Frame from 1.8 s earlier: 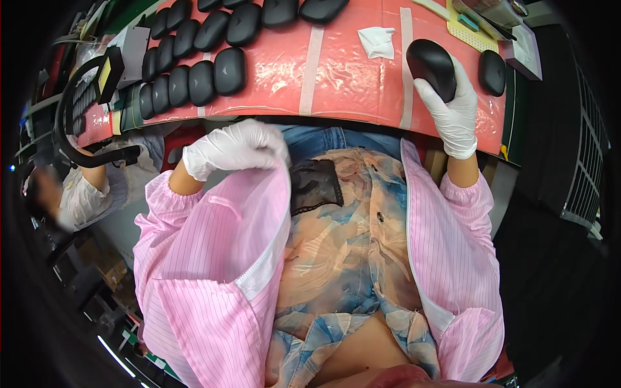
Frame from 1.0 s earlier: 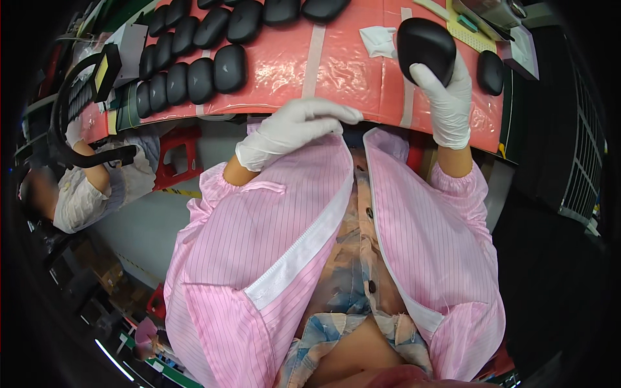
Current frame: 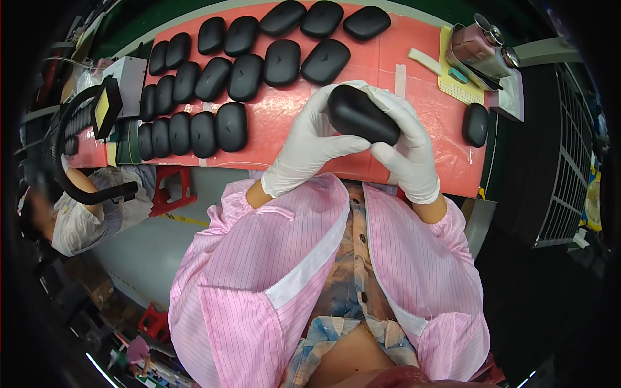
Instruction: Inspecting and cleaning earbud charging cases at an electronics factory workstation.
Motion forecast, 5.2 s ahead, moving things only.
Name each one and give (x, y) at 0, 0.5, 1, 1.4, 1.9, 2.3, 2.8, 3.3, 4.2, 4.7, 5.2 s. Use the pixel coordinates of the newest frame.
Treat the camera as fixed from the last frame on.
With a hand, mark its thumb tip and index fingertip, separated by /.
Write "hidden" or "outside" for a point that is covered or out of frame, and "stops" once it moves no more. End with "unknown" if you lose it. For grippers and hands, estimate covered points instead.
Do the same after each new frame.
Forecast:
black earbud charging case: (363, 114) (373, 116) (364, 118) (361, 121) (352, 110) (357, 100) (373, 113) (374, 116) (292, 130) (275, 145) (249, 184)
left hand: (360, 123)/(357, 89) (376, 135)/(375, 102) (370, 135)/(366, 99) (362, 160)/(366, 111) (355, 130)/(351, 102) (355, 137)/(349, 99) (366, 149)/(362, 107) (346, 119)/(351, 102) (264, 127)/(263, 101) (245, 148)/(243, 118) (218, 189)/(237, 167)
right hand: (373, 150)/(372, 95) (380, 147)/(381, 105) (376, 142)/(379, 96) (385, 132)/(373, 86) (364, 128)/(363, 84) (398, 132)/(420, 102) (434, 134)/(432, 129) (478, 161)/(478, 148) (298, 211)/(280, 209) (297, 165)/(281, 101) (266, 148)/(255, 130)

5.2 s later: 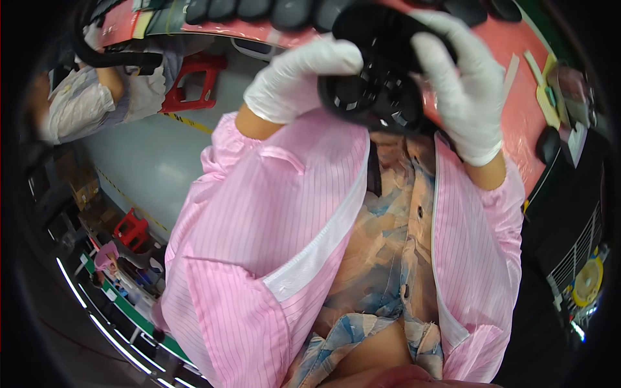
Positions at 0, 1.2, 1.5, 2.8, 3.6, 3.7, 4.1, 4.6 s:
black earbud charging case: (380, 70) (246, 49) (496, 18) (510, 73) (503, 69) (496, 70) (492, 71) (491, 81)
white cleaning cloth: (487, 76) (487, 76) (495, 82) (515, 74) (480, 94) (480, 72) (485, 78) (509, 50)
left hand: (344, 52)/(381, 42) (188, 57)/(278, 9) unknown
right hand: (419, 45)/(415, 21) (513, 89)/(521, 81) (504, 88)/(505, 82) (521, 100)/(517, 84) (502, 110)/(496, 94) (501, 101)/(492, 80) (504, 109)/(492, 84) (526, 87)/(524, 62)

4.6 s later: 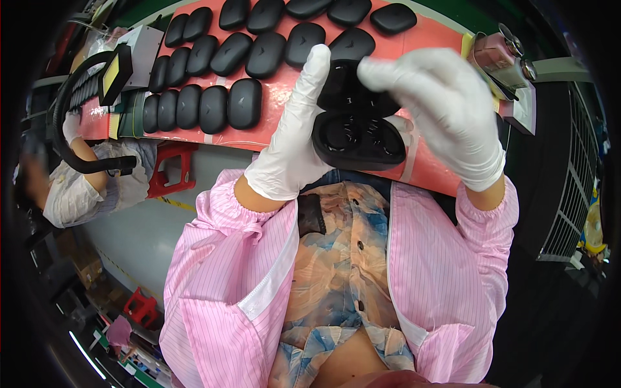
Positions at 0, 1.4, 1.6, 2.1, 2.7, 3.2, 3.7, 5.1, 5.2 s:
black earbud charging case: (357, 118) (361, 118) (362, 115) (365, 95) (356, 106) (351, 107) (346, 92) (349, 121) (351, 121)
white cleaning cloth: (369, 73) (401, 93) (402, 89) (349, 105) (368, 123) (385, 134) (372, 143) (383, 178) (414, 156)
left hand: (311, 49)/(377, 79) (343, 88)/(366, 95) (348, 90)/(377, 94) (357, 114)/(348, 54) (363, 115)/(355, 58) (317, 66)/(366, 75) (314, 67)/(353, 61) (324, 64)/(392, 97) (325, 59)/(395, 97)
right hand: (403, 99)/(381, 78) (402, 118)/(392, 97) (406, 108)/(401, 84) (375, 124)/(358, 102) (389, 135)/(369, 114) (405, 139)/(381, 126) (384, 150)/(366, 140) (402, 178)/(376, 173) (425, 159)/(410, 151)

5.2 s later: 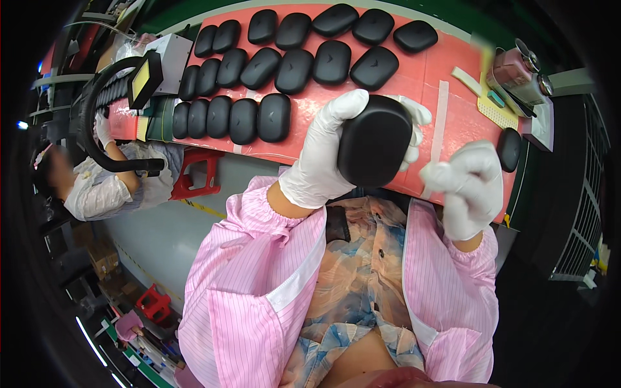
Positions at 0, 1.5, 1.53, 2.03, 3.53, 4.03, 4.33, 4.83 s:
black earbud charging case: (375, 141) (372, 128) (368, 126) (364, 128) (356, 143) (362, 146) (366, 145) (362, 134)
white cleaning cloth: (432, 176) (370, 187) (368, 194) (429, 129) (429, 129) (422, 126) (386, 115) (378, 163)
cream rectangular cleaning strip: (468, 81) (468, 81) (468, 81) (468, 81) (357, 118) (462, 88) stops
left hand: (350, 81)/(416, 117) (362, 82)/(407, 106) (356, 79)/(405, 103) (340, 72)/(406, 100) (348, 105)/(375, 116) (344, 95)/(404, 120) (339, 95)/(394, 109) (338, 90)/(392, 96)
right hand: (444, 178)/(428, 170) (386, 196)/(363, 186) (393, 193)/(372, 184) (460, 87)/(463, 65) (374, 118)/(370, 110) (434, 135)/(433, 121) (411, 136)/(397, 119) (396, 168)/(366, 157)

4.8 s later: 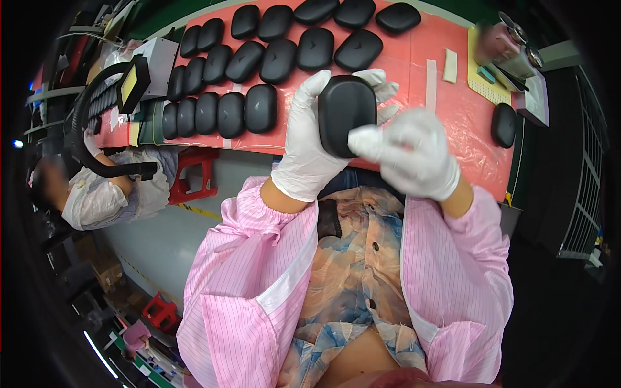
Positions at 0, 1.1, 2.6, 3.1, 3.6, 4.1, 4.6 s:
black earbud charging case: (347, 115) (419, 119) (483, 123) (592, 129) hidden hidden hidden
white cleaning cloth: (365, 142) hidden (394, 126) stops
left hand: (319, 72)/(375, 75) (432, 123)/(422, 78) (351, 100)/(367, 102) (359, 104)/(369, 107) (376, 119)/(384, 108) (354, 135)/(374, 119) (307, 182)/(318, 184)
right hand: (386, 148)/(353, 137) (405, 144)/(434, 99) (493, 128)/(492, 124) (590, 144)/(593, 132) (575, 88)/(580, 88) unknown

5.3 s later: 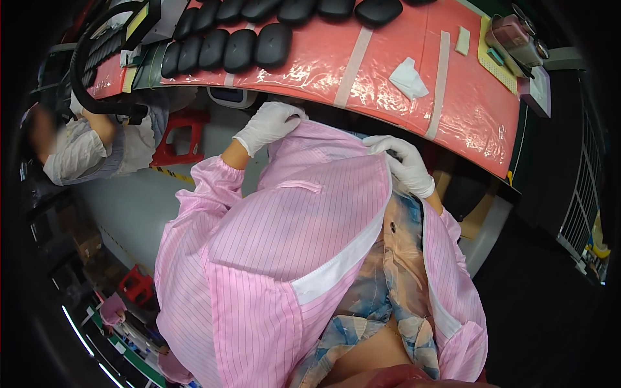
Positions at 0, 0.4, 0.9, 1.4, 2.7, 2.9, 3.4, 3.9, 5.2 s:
black earbud charging case: hidden hidden hidden outside outside outside (338, 92) (408, 31) (413, 57)
black earbud charging case: hidden hidden hidden outside outside outside (328, 47) (317, 44) (317, 44)
left hand: (299, 120)/(307, 113) (349, 124)/(349, 113) outside outside outside outside (338, 112)/(333, 75) (418, 47)/(405, 9) (399, 12)/(431, 42)
right hand: (378, 161)/(373, 160) (409, 183)/(407, 178) (438, 129)/(423, 119) (482, 81)/(475, 71) (484, 76)/(477, 67) (486, 71)/(478, 59) (484, 64)/(477, 50) (403, 71)/(428, 22) (517, 142)/(521, 139)

